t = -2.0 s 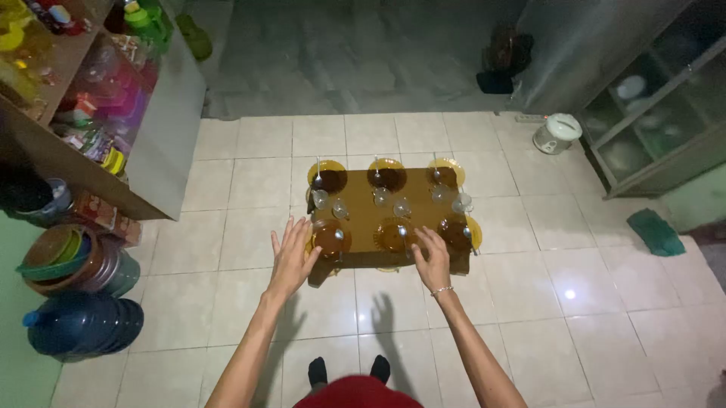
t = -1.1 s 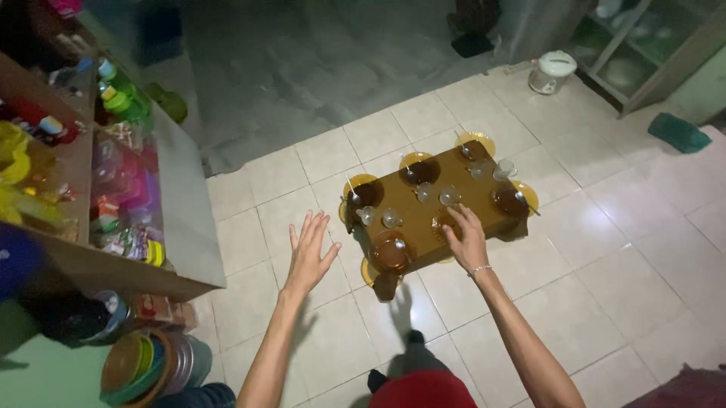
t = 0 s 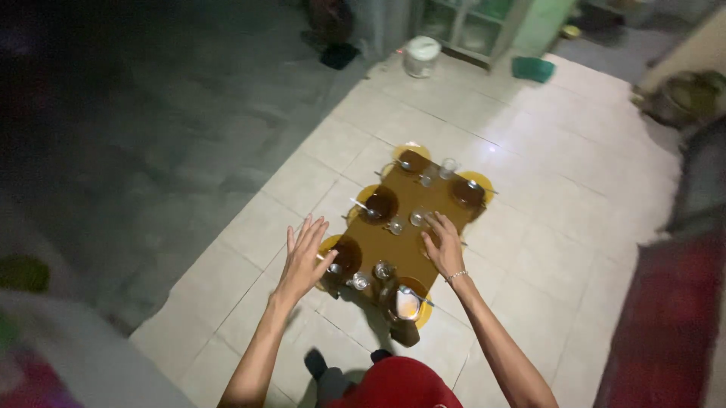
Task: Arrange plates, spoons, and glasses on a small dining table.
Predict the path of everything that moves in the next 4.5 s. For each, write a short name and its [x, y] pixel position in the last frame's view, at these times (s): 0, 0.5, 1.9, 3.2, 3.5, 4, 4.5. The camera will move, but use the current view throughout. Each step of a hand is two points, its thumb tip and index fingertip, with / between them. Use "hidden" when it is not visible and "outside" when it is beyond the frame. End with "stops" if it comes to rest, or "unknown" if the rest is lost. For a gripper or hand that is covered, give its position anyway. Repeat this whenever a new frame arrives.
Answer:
left hand: [338, 253]/[330, 224] [350, 227]/[355, 201] [306, 224]/[314, 195] [301, 129]/[318, 110] [320, 114]/[337, 96] [352, 97]/[372, 86] [379, 85]/[401, 77]
right hand: [422, 233]/[423, 216] [429, 247]/[440, 230] [406, 273]/[418, 259] [378, 191]/[390, 182] [385, 181]/[400, 173] [393, 180]/[408, 180] [398, 170]/[413, 169]

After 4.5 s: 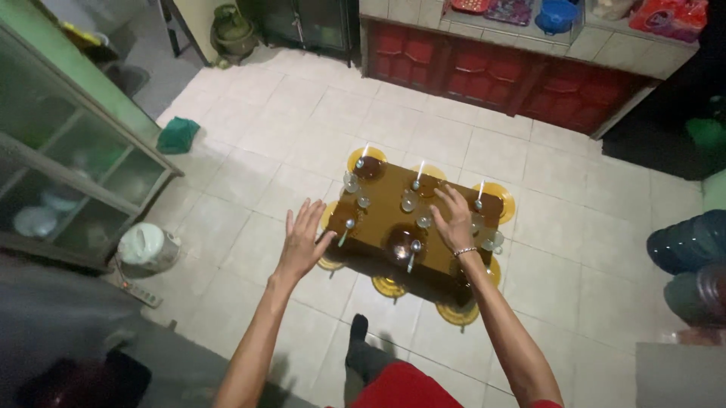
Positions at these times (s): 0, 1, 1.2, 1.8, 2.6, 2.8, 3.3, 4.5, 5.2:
clear patterned glass mug: [363, 201] [363, 201] [363, 201] [363, 201] [392, 190] [393, 189] [391, 189] [366, 170] [366, 170]
left hand: [336, 233]/[327, 204] [312, 175]/[317, 153] [314, 181]/[320, 162] [358, 214]/[362, 196] [389, 199]/[391, 179] [389, 200]/[390, 181] [388, 199]/[387, 182] [335, 168]/[340, 147] [297, 153]/[309, 126]
right hand: [432, 207]/[434, 189] [395, 190]/[402, 173] [389, 199]/[398, 184] [392, 216]/[398, 206] [399, 202]/[405, 189] [399, 202]/[405, 188] [400, 200]/[403, 187] [383, 180]/[391, 165] [377, 193]/[394, 176]

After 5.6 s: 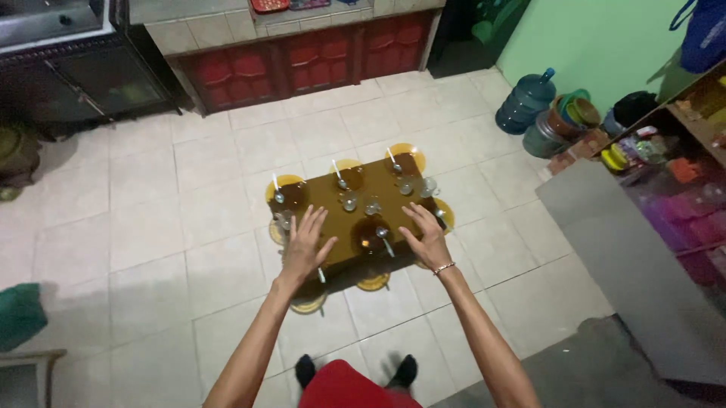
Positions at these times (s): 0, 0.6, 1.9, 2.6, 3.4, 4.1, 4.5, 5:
clear patterned glass mug: [372, 209] [372, 209] [372, 209] [372, 209] [372, 209] [374, 190] stops
left hand: [336, 238]/[328, 210] [373, 220]/[363, 194] [377, 199]/[363, 176] [363, 205]/[354, 189] [361, 192]/[350, 179] stops
right hand: [400, 228]/[402, 207] [428, 210]/[425, 190] [414, 190]/[409, 174] [387, 182]/[385, 172] [377, 186]/[376, 176] [369, 188]/[367, 174] stops

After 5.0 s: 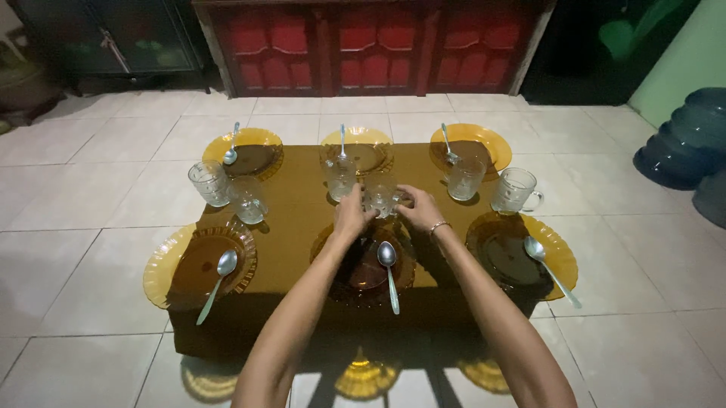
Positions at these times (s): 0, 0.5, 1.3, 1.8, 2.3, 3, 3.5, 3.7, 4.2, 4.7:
clear patterned glass mug: [381, 197] [380, 198] [379, 199] [380, 152] stops
left hand: [376, 211]/[366, 188] [376, 213]/[365, 190] [377, 212]/[366, 188] [337, 227]/[337, 202] unknown
right hand: [393, 208]/[394, 185] [395, 207]/[394, 185] [392, 208]/[392, 188] [426, 208]/[430, 185] unknown

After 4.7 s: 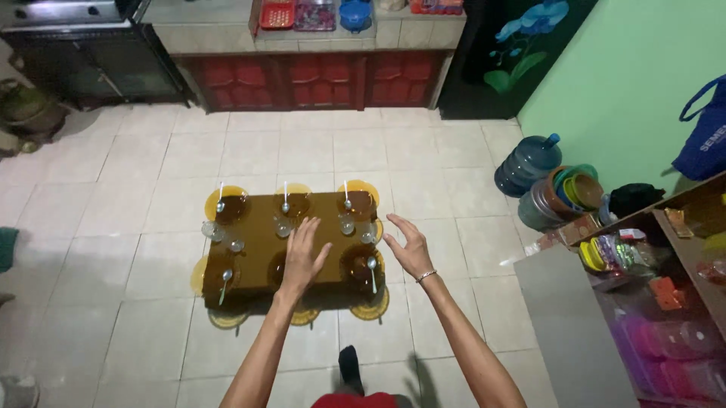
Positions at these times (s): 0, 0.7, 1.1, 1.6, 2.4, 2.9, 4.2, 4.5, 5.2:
clear patterned glass mug: [347, 226] [347, 226] [347, 226] [344, 214] [348, 217] [349, 208] stops
clear glass mug with large handle: [370, 233] [370, 233] [370, 233] [370, 233] [370, 233] [369, 212] stops
left hand: [330, 246]/[321, 219] [342, 219]/[333, 200] [345, 230]/[328, 214] [347, 224]/[334, 208] [351, 225]/[338, 208] [366, 222]/[357, 206] [368, 218]/[362, 202] [366, 219]/[360, 203] [358, 218]/[353, 206]
right hand: [385, 236]/[385, 215] [368, 203]/[368, 189] [352, 212]/[352, 198] [344, 218]/[341, 195] [349, 217]/[351, 193] [371, 217]/[376, 203] [373, 217]/[377, 200] [370, 215]/[374, 204] [366, 214]/[375, 199]

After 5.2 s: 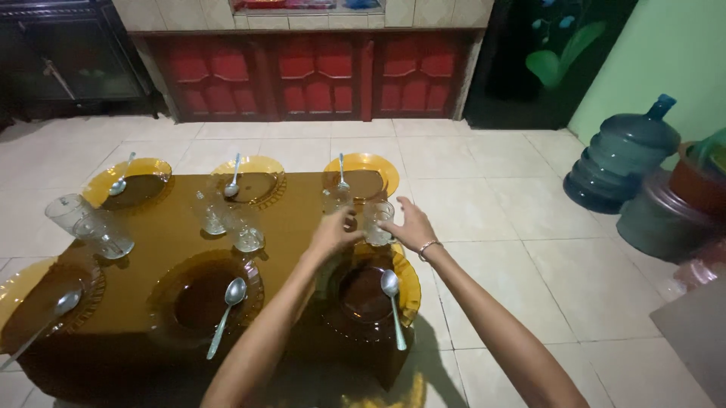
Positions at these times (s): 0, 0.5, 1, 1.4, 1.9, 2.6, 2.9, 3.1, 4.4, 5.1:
clear patterned glass mug: [337, 202] [336, 222] [334, 227] [337, 226] [329, 218] stops
clear glass mug with large handle: [378, 223] [376, 248] [376, 248] [376, 248] [380, 233] [373, 230] [366, 238] stops
left hand: [364, 236]/[356, 216] [345, 244]/[322, 212] [340, 244]/[326, 222] [342, 243]/[328, 221] [368, 247]/[355, 215] [368, 247]/[361, 226] [360, 247]/[356, 228] [340, 244]/[339, 221] unknown
right hand: [376, 224]/[395, 200] [338, 226]/[342, 190] [338, 231]/[338, 194] [337, 235]/[339, 192] [372, 243]/[391, 203] [382, 243]/[381, 219] [383, 217]/[395, 203] [388, 205]/[398, 192] unknown

